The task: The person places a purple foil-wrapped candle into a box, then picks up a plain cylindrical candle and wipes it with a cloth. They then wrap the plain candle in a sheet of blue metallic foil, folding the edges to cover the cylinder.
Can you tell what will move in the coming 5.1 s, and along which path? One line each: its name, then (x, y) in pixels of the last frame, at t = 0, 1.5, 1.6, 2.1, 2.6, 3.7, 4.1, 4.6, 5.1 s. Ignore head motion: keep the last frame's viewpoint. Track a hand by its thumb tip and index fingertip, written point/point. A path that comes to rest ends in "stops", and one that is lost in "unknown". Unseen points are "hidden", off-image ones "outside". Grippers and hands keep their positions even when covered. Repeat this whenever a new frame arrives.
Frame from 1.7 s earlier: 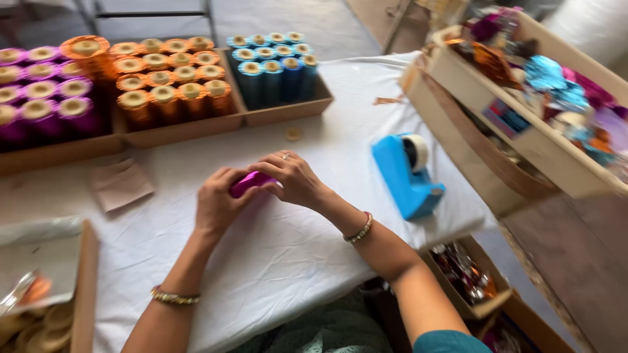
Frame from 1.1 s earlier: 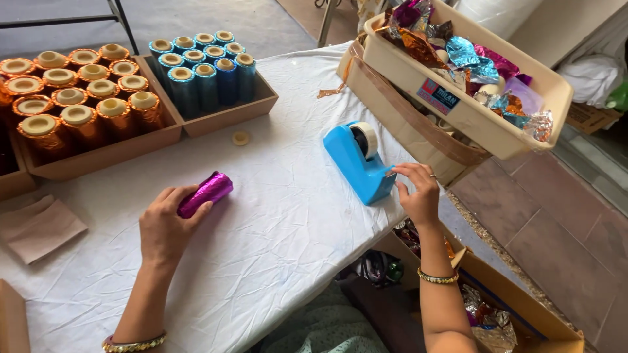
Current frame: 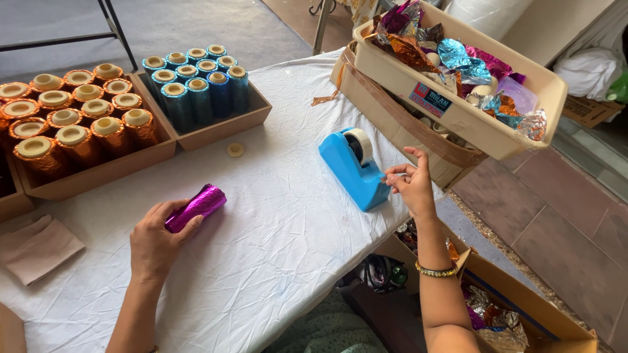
purple foil-wrapped candle: (195, 208) (192, 205) (192, 206) (199, 208) (200, 206) (194, 192) (194, 195) stops
left hand: (202, 217)/(186, 202) (199, 213)/(186, 199) (198, 214)/(184, 199) (205, 216)/(193, 203) (205, 215)/(191, 201) (212, 220)/(168, 171) (204, 233)/(176, 182) (200, 219)/(187, 186) (209, 215)/(182, 181)
right hand: (389, 175)/(405, 149) (333, 200)/(337, 200) (293, 190)/(297, 189) (204, 193)/(205, 193) (217, 203)/(203, 194) (204, 203)/(196, 181) (203, 206)/(194, 180) (202, 212)/(192, 184) (202, 210)/(192, 189)

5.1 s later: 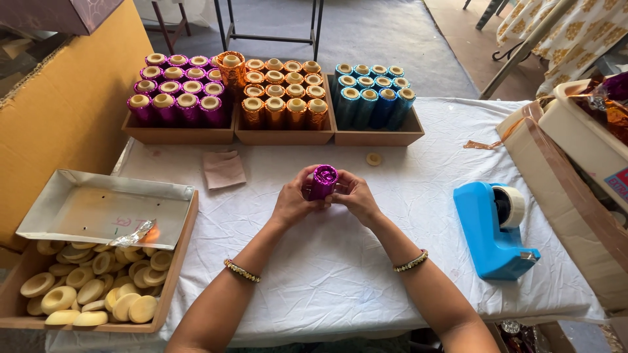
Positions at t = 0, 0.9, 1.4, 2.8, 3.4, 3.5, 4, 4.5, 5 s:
purple foil-wrapped candle: (322, 183) (322, 184) (322, 185) (322, 185) (321, 185) (321, 185) (322, 185) (321, 187) (341, 167)
small cream disc cap: (373, 159) (347, 168) (331, 174) (327, 176) (326, 175) (326, 175) (327, 175) (326, 175) (352, 152)
left hand: (329, 204)/(320, 168) (330, 203)/(320, 177) (329, 205)/(321, 183) (329, 205)/(321, 181) (325, 204)/(321, 181) (325, 203)/(319, 180) (328, 205)/(319, 174) (324, 210)/(320, 163) (303, 193)/(301, 162)
right hand: (326, 198)/(325, 178) (369, 167)/(368, 148) (333, 177)/(326, 160) (322, 199)/(333, 158) (316, 200)/(334, 156) (316, 201)/(336, 156) (317, 200)/(334, 159) (316, 200)/(331, 163) (338, 175)/(357, 141)

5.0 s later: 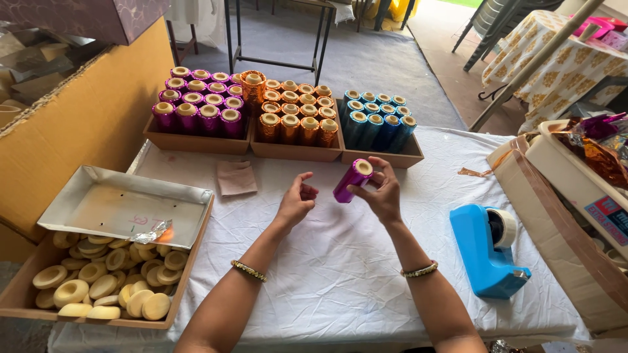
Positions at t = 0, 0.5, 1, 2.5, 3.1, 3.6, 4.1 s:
purple foil-wrapped candle: (352, 180) (343, 158) (354, 104) (347, 100) (349, 100) (341, 97) (341, 97)
small cream disc cap: (363, 167) (351, 144) (366, 86) (352, 86) (354, 85) (344, 84) (344, 84)
left hand: (312, 204)/(312, 174) (314, 202)/(316, 183) (314, 201)/(316, 182) (315, 201)/(316, 183) (317, 199)/(318, 181) (319, 194)/(319, 186) (315, 198)/(317, 190)
right hand: (348, 188)/(367, 158) (337, 164)/(355, 138) (348, 104)/(368, 83) (338, 106)/(359, 84) (339, 108)/(368, 75) (496, 99)/(573, 56) outside

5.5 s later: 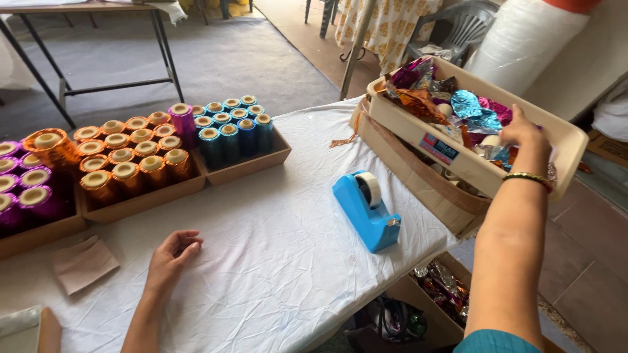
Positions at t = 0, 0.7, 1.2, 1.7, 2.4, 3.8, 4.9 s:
plain cream cylindrical candle: hidden (550, 110) (270, 213) (209, 226) (212, 234) (217, 231) (211, 230)
small pale pink cloth: (84, 265) (84, 265) (84, 265) (84, 265) (84, 265) (91, 251) (214, 228)
left hand: (198, 244)/(199, 234) (199, 242)/(200, 233) (199, 237)/(201, 229) (207, 241)/(200, 224) (212, 250)/(202, 226) (96, 247)/(68, 257) (224, 222)/(204, 196)
right hand: (502, 137)/(517, 103) (565, 98)/(581, 81) (291, 198)/(292, 184) (223, 219)/(221, 204) (220, 239)/(212, 218) (229, 229)/(229, 202) (230, 229)/(228, 224)

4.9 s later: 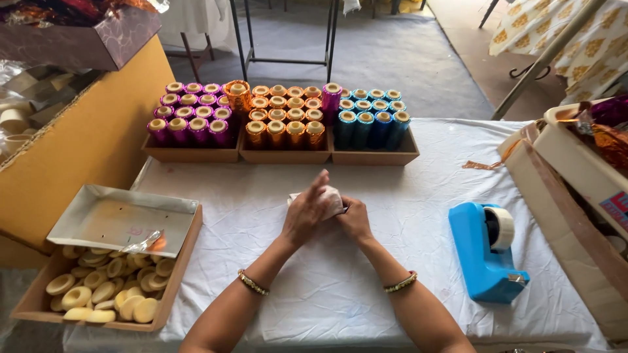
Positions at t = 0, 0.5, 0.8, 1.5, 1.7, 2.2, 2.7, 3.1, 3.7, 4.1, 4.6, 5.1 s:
small pale pink cloth: (324, 201) (325, 201) (329, 203) (302, 198) (322, 194) (299, 196) (301, 192) (303, 196) (298, 198) (307, 197) (306, 201) (295, 201)
left hand: (330, 199)/(321, 171) (322, 202)/(326, 193) (335, 203)/(334, 191) (322, 191)/(315, 197) (334, 185)/(330, 195) (321, 188)/(320, 193) (311, 182)/(312, 192) (330, 189)/(332, 197) (330, 190)/(335, 187) (313, 182)/(312, 197) (324, 189)/(322, 204) (319, 189)/(317, 199)
right hand: (330, 209)/(330, 204) (332, 211)/(329, 204) (329, 208)/(329, 205) (324, 212)/(324, 209) (328, 211)/(327, 204) (328, 208)/(332, 205) (325, 208)/(331, 204) (326, 214)/(325, 206) (329, 210)/(334, 207) (325, 212)/(331, 214) (323, 217)/(321, 214) (323, 216)/(328, 211)

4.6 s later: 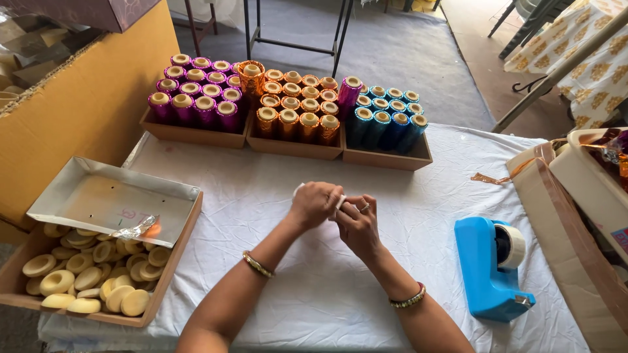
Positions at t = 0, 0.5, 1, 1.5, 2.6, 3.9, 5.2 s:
small pale pink cloth: (318, 196) (306, 195) (301, 193) (304, 191) (305, 195) (296, 194) (291, 198)
left hand: (338, 187)/(333, 201) (332, 185)/(328, 196) (323, 182)/(319, 192) (328, 180)/(322, 197) (338, 189)/(332, 201) (328, 184)/(323, 195) (322, 185)/(317, 198)

